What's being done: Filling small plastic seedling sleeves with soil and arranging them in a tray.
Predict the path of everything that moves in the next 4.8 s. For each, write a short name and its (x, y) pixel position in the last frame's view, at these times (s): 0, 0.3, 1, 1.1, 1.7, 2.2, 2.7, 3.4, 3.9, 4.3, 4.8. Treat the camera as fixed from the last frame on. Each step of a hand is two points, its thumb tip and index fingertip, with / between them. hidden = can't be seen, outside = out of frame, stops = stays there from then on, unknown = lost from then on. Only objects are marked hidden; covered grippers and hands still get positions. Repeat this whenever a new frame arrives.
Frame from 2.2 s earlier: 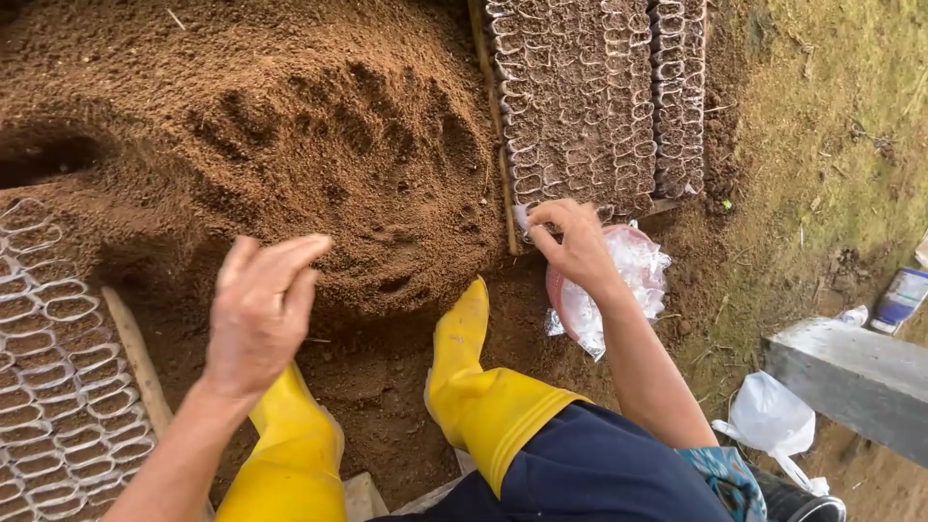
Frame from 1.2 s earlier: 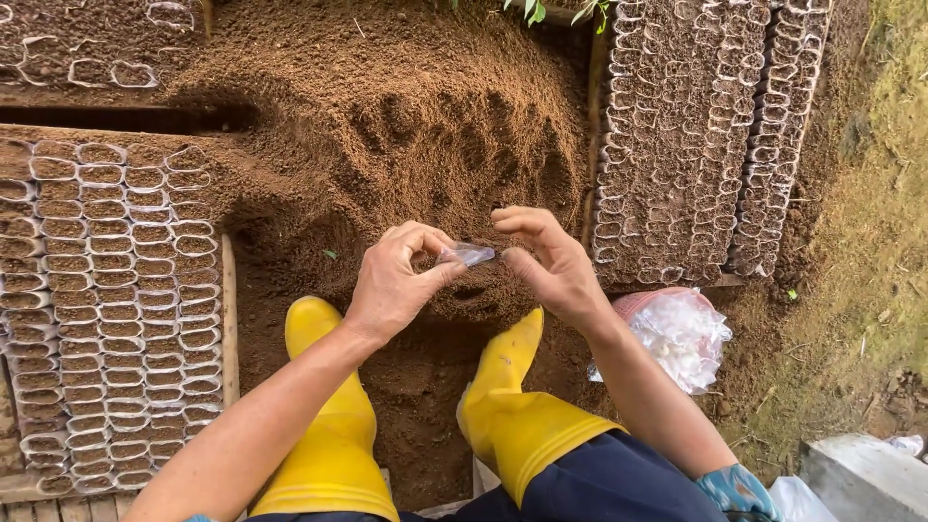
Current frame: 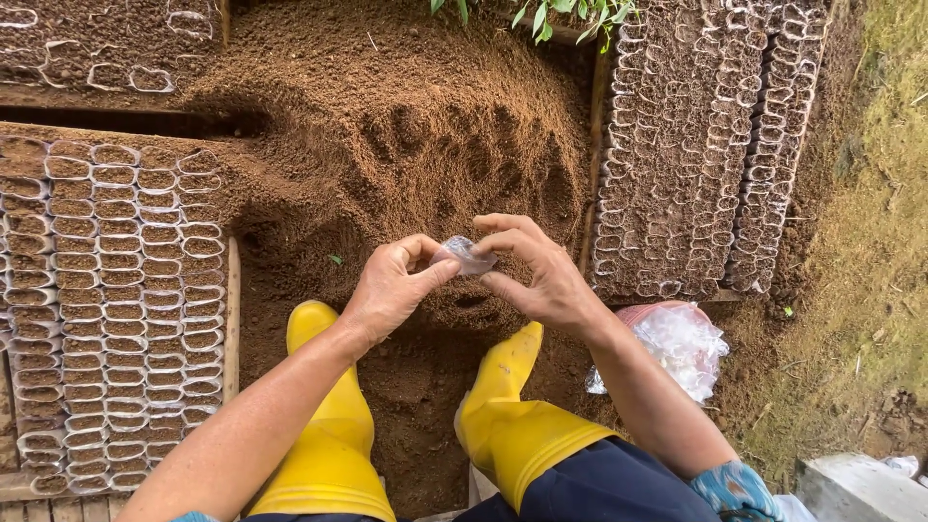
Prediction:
small clear plastic seedling sleeve: (465, 255) (468, 283) (466, 264) (465, 262) (456, 235) (452, 235) (430, 170) (418, 150) (415, 151) (413, 153) (407, 158)
left hand: (460, 265)/(454, 262) (464, 276)/(463, 288) (452, 261)/(452, 262) (449, 261)/(450, 259) (433, 244)/(460, 217) (433, 244)/(434, 247) (404, 188)/(412, 189) (392, 158)/(396, 166) (399, 165)/(405, 169) (391, 166)/(394, 174) (395, 177)/(398, 182)
right hand: (482, 275)/(476, 254) (477, 286)/(466, 275) (488, 257)/(484, 259) (489, 261)/(481, 252) (477, 240)/(480, 236) (457, 223)/(457, 221) (468, 146)/(436, 123) (464, 149)/(458, 136) (430, 131)/(427, 119) (412, 157)/(417, 117) (460, 238)/(451, 224)

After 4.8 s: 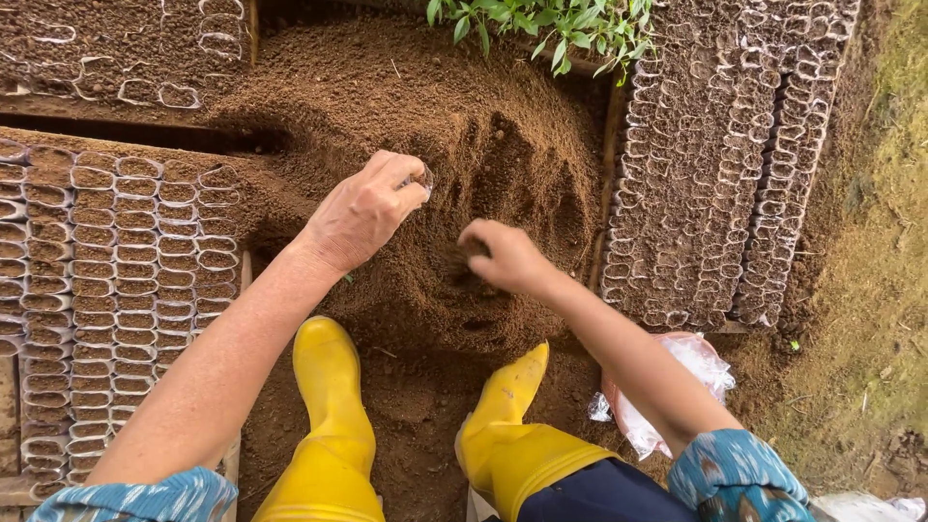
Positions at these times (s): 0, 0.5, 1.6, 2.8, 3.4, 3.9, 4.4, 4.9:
small clear plastic seedling sleeve: (425, 181) (429, 188) (428, 190) (417, 183) (414, 182) (407, 197) (424, 206) (424, 229)
left hand: (412, 200)/(415, 204) (419, 207)/(427, 209) (416, 196)/(420, 199) (407, 196)/(411, 199) (403, 199)/(399, 208) (397, 201)/(398, 204) (436, 234)/(406, 159) (445, 248)/(451, 212)
right hand: (472, 261)/(464, 247) (431, 173)/(433, 156) (491, 188)/(481, 187) (489, 215)/(484, 207) (474, 217)/(459, 193) (442, 188)/(404, 185) (450, 211)/(440, 210) (493, 235)/(431, 233)

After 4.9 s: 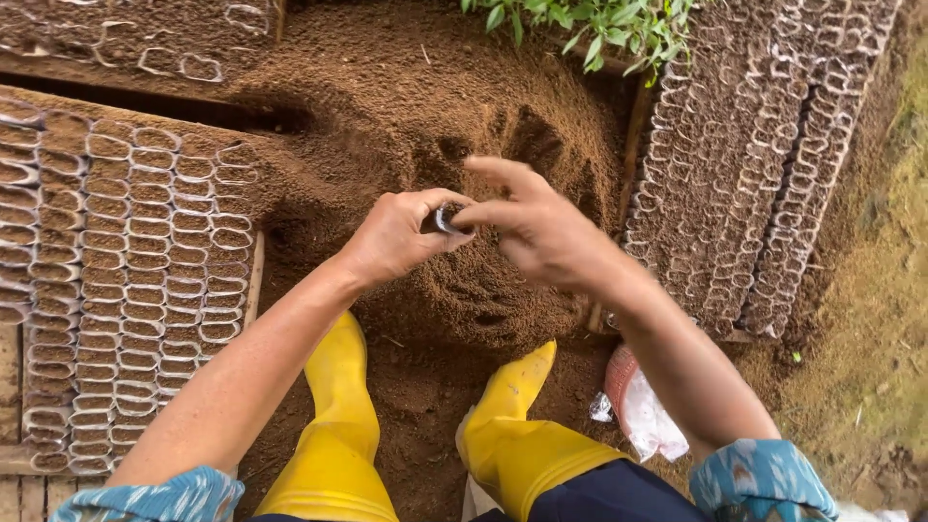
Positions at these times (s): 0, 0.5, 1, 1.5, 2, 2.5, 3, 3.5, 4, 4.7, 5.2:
small clear plastic seedling sleeve: (448, 219) (397, 193) (398, 175) (355, 180) (380, 190) (434, 222) (467, 241) (460, 251) (463, 254) stops
left hand: (467, 239)/(475, 203) (427, 211)/(416, 163) (430, 203)/(427, 156) (387, 205)/(379, 160) (408, 211)/(398, 177) (452, 245)/(455, 208) (472, 266)/(480, 230) (459, 272)/(483, 236) (453, 242)/(494, 247) (470, 262)/(486, 222) (475, 289)/(485, 260)
right hand: (519, 229)/(456, 224) (567, 327)/(583, 312) (514, 247)/(538, 199) (447, 396)/(419, 365) (454, 287)/(486, 296) (518, 258)/(498, 239) (526, 251)/(495, 207) (480, 278)/(472, 263) (483, 264)/(475, 262) (482, 274)/(480, 248) (510, 256)/(487, 213)

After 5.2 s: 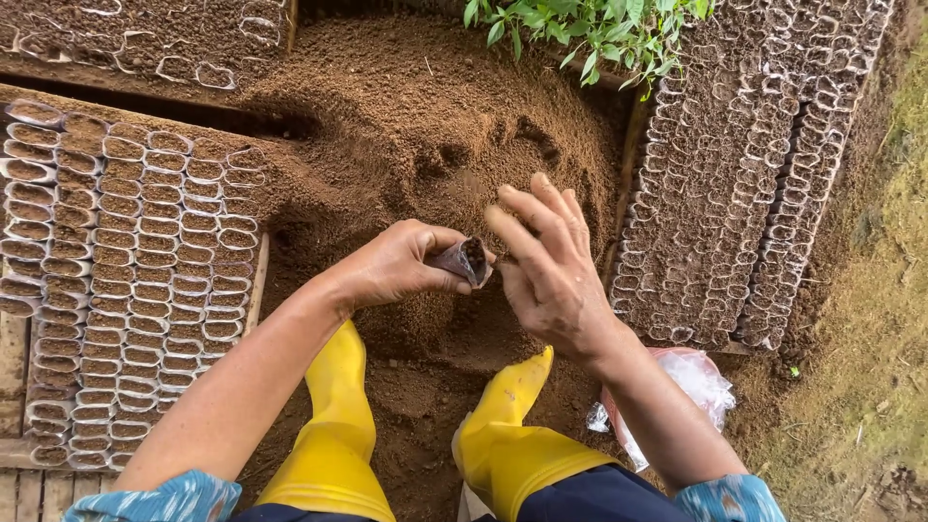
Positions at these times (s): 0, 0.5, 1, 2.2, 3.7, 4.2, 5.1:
small clear plastic seedling sleeve: (465, 261) (468, 252) (458, 248) (473, 248) (455, 252) (458, 234) (460, 241)
left hand: (473, 291)/(483, 264) (476, 270)/(485, 237) (470, 274)/(483, 238) (491, 266)/(490, 237) (469, 267)/(467, 260) (474, 257)/(479, 219) (484, 261)/(489, 230)
right hand: (507, 259)/(485, 217) (501, 275)/(479, 217) (536, 227)/(523, 207) (552, 185)/(530, 212) (501, 280)/(458, 260) (514, 256)/(507, 219) (504, 255)/(476, 242)

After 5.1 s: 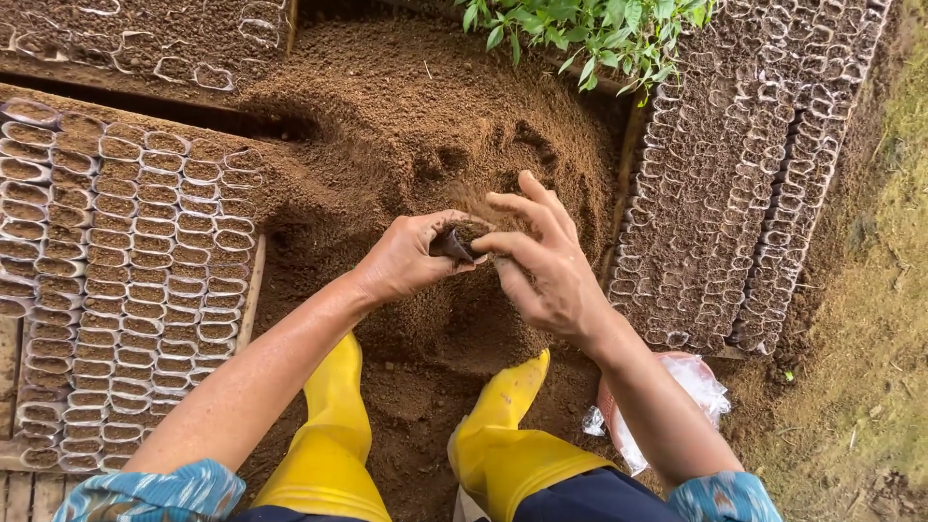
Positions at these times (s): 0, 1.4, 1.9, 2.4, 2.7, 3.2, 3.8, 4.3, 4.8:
small clear plastic seedling sleeve: (458, 242) (479, 250) (474, 266) (461, 267) (466, 263) (470, 266) (447, 250) (464, 259) (463, 273)
left hand: (482, 263)/(487, 232) (467, 242)/(491, 226) (488, 292)/(500, 250) (482, 285)/(490, 258) (481, 298)/(486, 260) (493, 288)/(502, 260) (467, 267)/(472, 234) (479, 279)/(485, 252) (478, 286)/(488, 271)
right hand: (502, 257)/(475, 244) (529, 266)/(492, 253) (497, 288)/(486, 261) (473, 298)/(465, 269) (523, 279)/(489, 255) (526, 286)/(465, 252) (526, 259)/(523, 221) (510, 254)/(492, 241) (512, 291)/(455, 254)

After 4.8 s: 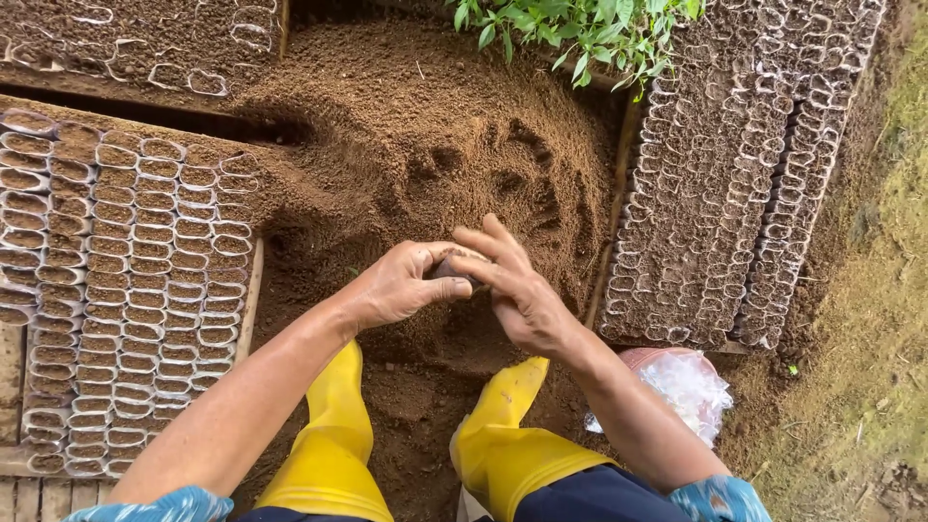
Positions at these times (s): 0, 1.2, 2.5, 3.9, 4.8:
small clear plastic seedling sleeve: (457, 276) (457, 253) (467, 305) (470, 277) (466, 277)
left hand: (472, 288)/(481, 273) (473, 260)/(475, 234) (459, 290)/(479, 291) (486, 297)/(488, 254) (479, 300)/(483, 266)
right hand: (506, 292)/(447, 256) (508, 272)/(474, 229) (526, 253)/(506, 247) (502, 291)/(498, 277) (517, 258)/(501, 243)

